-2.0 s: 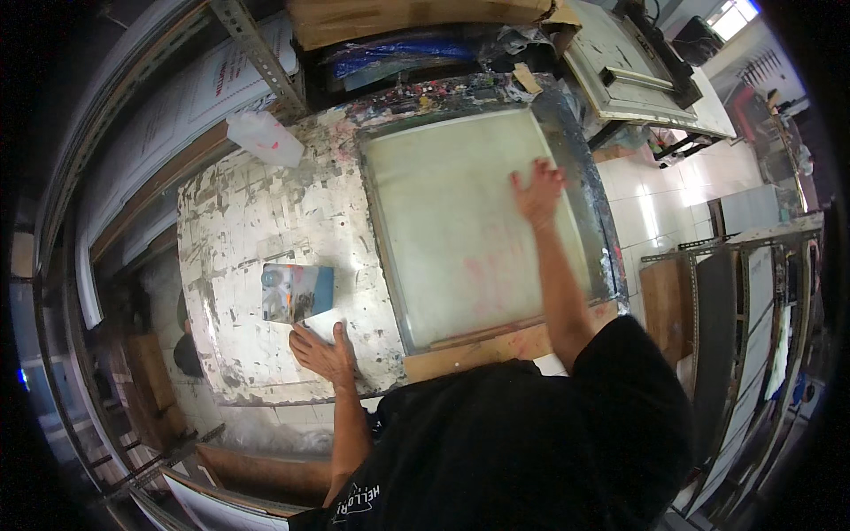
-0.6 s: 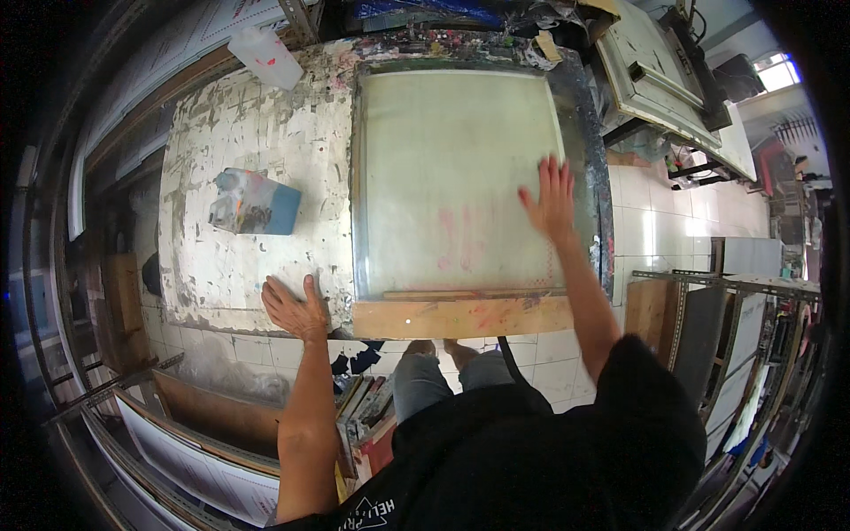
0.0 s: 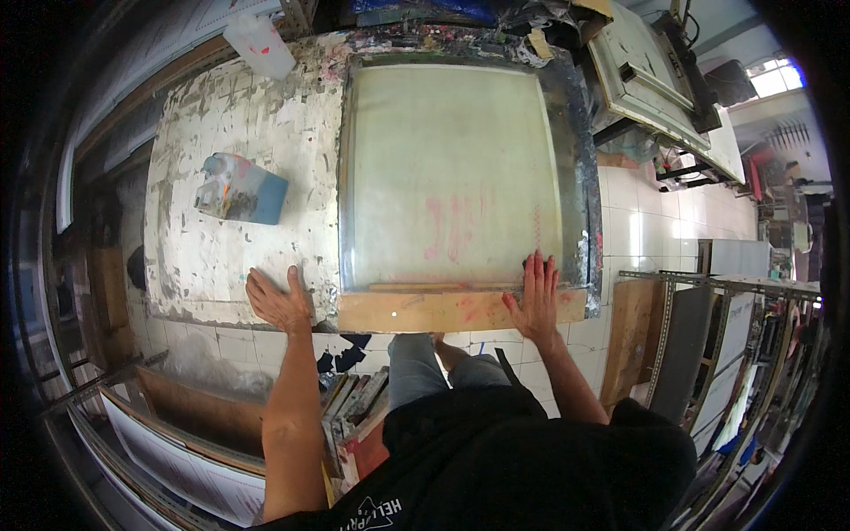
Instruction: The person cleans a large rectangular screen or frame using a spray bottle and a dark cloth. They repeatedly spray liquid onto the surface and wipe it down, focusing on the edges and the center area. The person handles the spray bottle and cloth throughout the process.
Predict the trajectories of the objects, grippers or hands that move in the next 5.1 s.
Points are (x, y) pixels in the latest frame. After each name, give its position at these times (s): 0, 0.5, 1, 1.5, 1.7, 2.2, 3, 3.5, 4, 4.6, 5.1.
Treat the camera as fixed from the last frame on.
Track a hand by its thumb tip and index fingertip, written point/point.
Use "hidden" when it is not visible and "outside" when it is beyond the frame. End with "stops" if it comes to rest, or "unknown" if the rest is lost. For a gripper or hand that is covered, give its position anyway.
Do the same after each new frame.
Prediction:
plastic bottle of blue liquid: (242, 190) (242, 190) (242, 190) (242, 190) (242, 190) (293, 179) (336, 237) (334, 243) (309, 207) (256, 222) (255, 223)
small dark cloth: hidden (513, 197) (450, 174) (494, 196) (426, 248) (452, 212) (419, 233) (411, 238) (427, 197) (397, 186) (415, 216)
left hand: (293, 268)/(251, 271) (294, 267)/(251, 271) (294, 266)/(252, 269) (298, 265)/(254, 267) (274, 233)/(227, 238) (307, 198)/(277, 169) (366, 235)/(373, 214) (368, 245)/(369, 221) (329, 221)/(296, 201) (279, 255)/(233, 237) (270, 270)/(234, 258)
right hand: (507, 284)/(535, 248) (492, 212)/(508, 182) (420, 208)/(442, 169) (468, 213)/(488, 190) (427, 266)/(424, 243) (467, 208)/(461, 194) (430, 216)/(424, 214) (420, 221)/(414, 220) (431, 197)/(431, 185) (380, 196)/(408, 168) (410, 225)/(445, 201)

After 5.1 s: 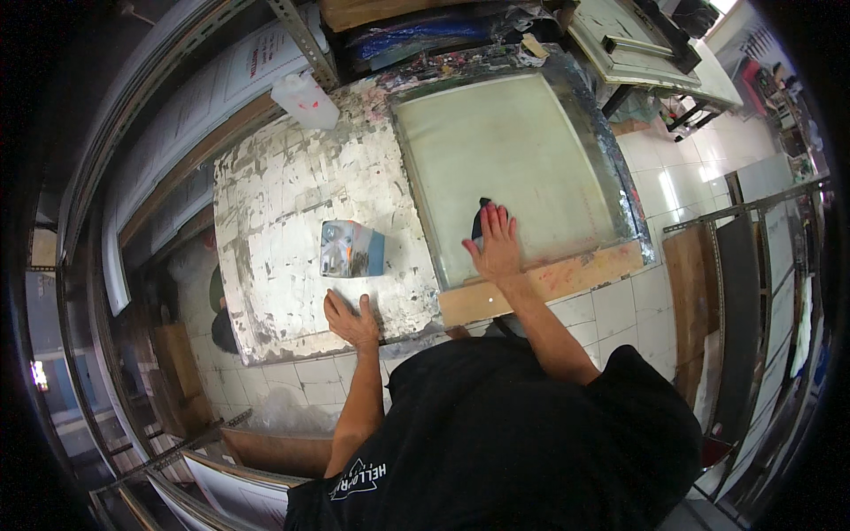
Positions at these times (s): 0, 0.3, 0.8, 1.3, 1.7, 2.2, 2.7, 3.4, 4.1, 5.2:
small dark cloth: (485, 218) (558, 182) (501, 232) (491, 247) (477, 264) (496, 270) (553, 252) (588, 223) (587, 245) (565, 168)
left hand: (367, 293)/(329, 289) (371, 292)/(335, 287) (369, 293)/(335, 289) (369, 292)/(335, 287) (368, 292)/(335, 287) (366, 291)/(334, 286) (367, 292)/(334, 288) (367, 292)/(334, 289) (375, 298)/(344, 312) (390, 297)/(357, 316)
right hand: (483, 226)/(506, 199) (533, 193)/(560, 178) (497, 242)/(524, 217) (491, 258)/(516, 229) (484, 271)/(505, 242) (500, 280)/(524, 253) (540, 261)/(571, 244) (563, 239)/(589, 222) (575, 258)/(590, 230) (559, 179)/(565, 152)

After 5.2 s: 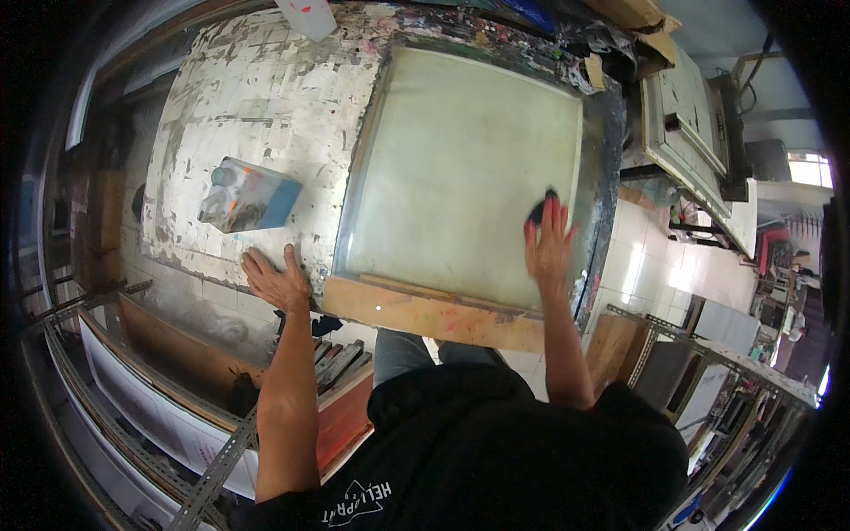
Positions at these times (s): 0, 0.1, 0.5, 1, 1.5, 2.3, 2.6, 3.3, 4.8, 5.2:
small dark cloth: (543, 211) (545, 215) (547, 173) (532, 163) (525, 176) (577, 108) (584, 126) (488, 77) (604, 156) (404, 117)
right hand: (529, 219)/(554, 196) (528, 222)/(555, 199) (531, 178)/(558, 157) (510, 179)/(541, 154) (511, 182)/(536, 159) (555, 108)/(582, 101) (554, 111)/(587, 115) (469, 81)/(504, 68) (580, 143)/(606, 144) (392, 139)/(416, 107)

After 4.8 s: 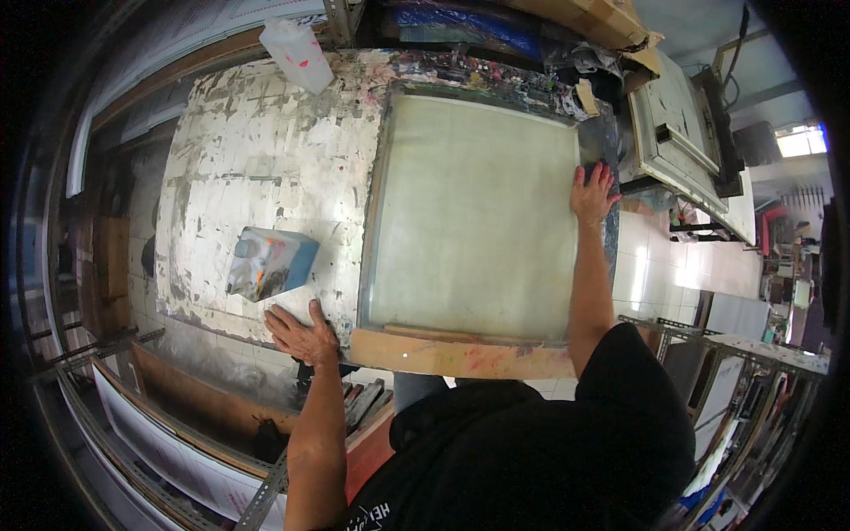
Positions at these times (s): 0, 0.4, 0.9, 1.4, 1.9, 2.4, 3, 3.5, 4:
small dark cloth: (595, 175) (402, 167) (511, 175) (587, 217) (393, 221) (490, 233) (572, 299) (457, 303) (561, 221)
right hand: (571, 167)/(596, 163) (393, 190)/(412, 155) (480, 184)/(519, 171) (562, 215)/(588, 206) (384, 243)/(407, 213) (456, 243)/(498, 227) (542, 291)/(576, 289) (436, 325)/(465, 298) (542, 229)/(572, 211)

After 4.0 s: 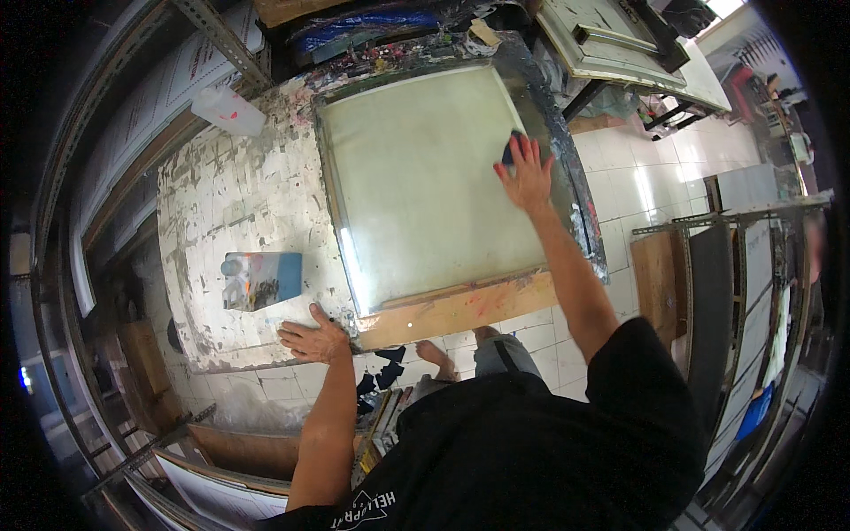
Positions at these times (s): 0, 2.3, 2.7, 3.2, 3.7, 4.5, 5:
plastic bottle of blue liquid: (260, 280) (260, 280) (260, 280) (260, 280) (294, 271) (408, 304) (402, 285)
small dark cloth: (514, 150) (548, 199) (538, 145) (556, 249) (540, 260) (469, 254) (460, 243)
left hand: (313, 304)/(283, 323) (307, 315)/(281, 331) (307, 309)/(280, 326) (277, 286)/(234, 315) (312, 268)/(279, 263) (444, 287)/(434, 263) (436, 262)/(425, 245)
right hand: (499, 164)/(520, 137) (534, 212)/(550, 183) (524, 167)/(541, 143) (558, 266)/(559, 242) (544, 263)/(541, 248) (473, 252)/(464, 240) (458, 237)/(448, 232)

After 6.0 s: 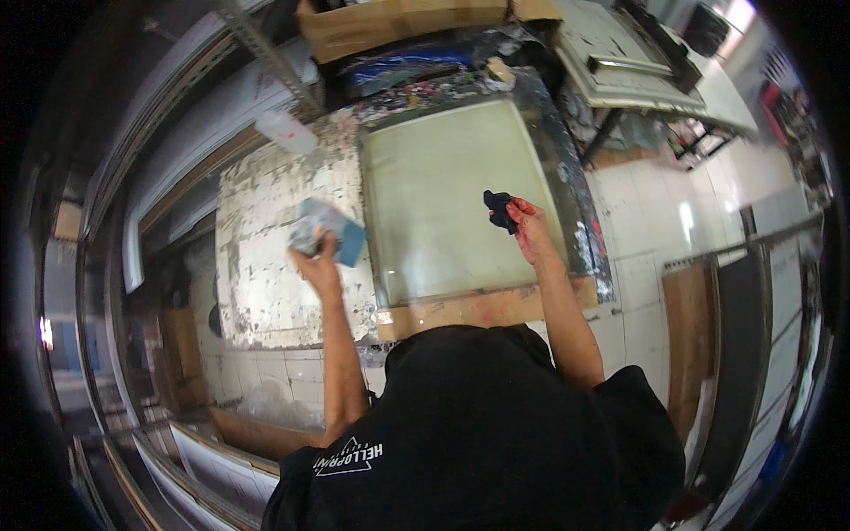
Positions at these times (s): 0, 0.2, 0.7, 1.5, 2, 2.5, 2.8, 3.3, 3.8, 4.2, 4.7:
plastic bottle of blue liquid: (327, 232) (291, 255) (282, 264) stops
small dark cloth: (501, 210) (565, 238) (583, 239) (579, 241) (581, 262) (579, 276) (575, 260) (561, 158) (567, 203) (563, 186) (545, 128)
left hand: (328, 236)/(306, 232) (293, 252)/(276, 259) (286, 265)/(266, 276) (340, 303)/(313, 316) (340, 306)/(311, 317) stops
right hand: (508, 205)/(500, 198) (568, 236)/(568, 227) (568, 246)/(588, 233) (584, 249)/(585, 242) (587, 265)/(588, 259) (586, 270)/(589, 264) (582, 265)/(586, 246) (563, 170)/(561, 164) (570, 210)/(571, 207) (568, 192)/(569, 191) (548, 133)/(551, 132)

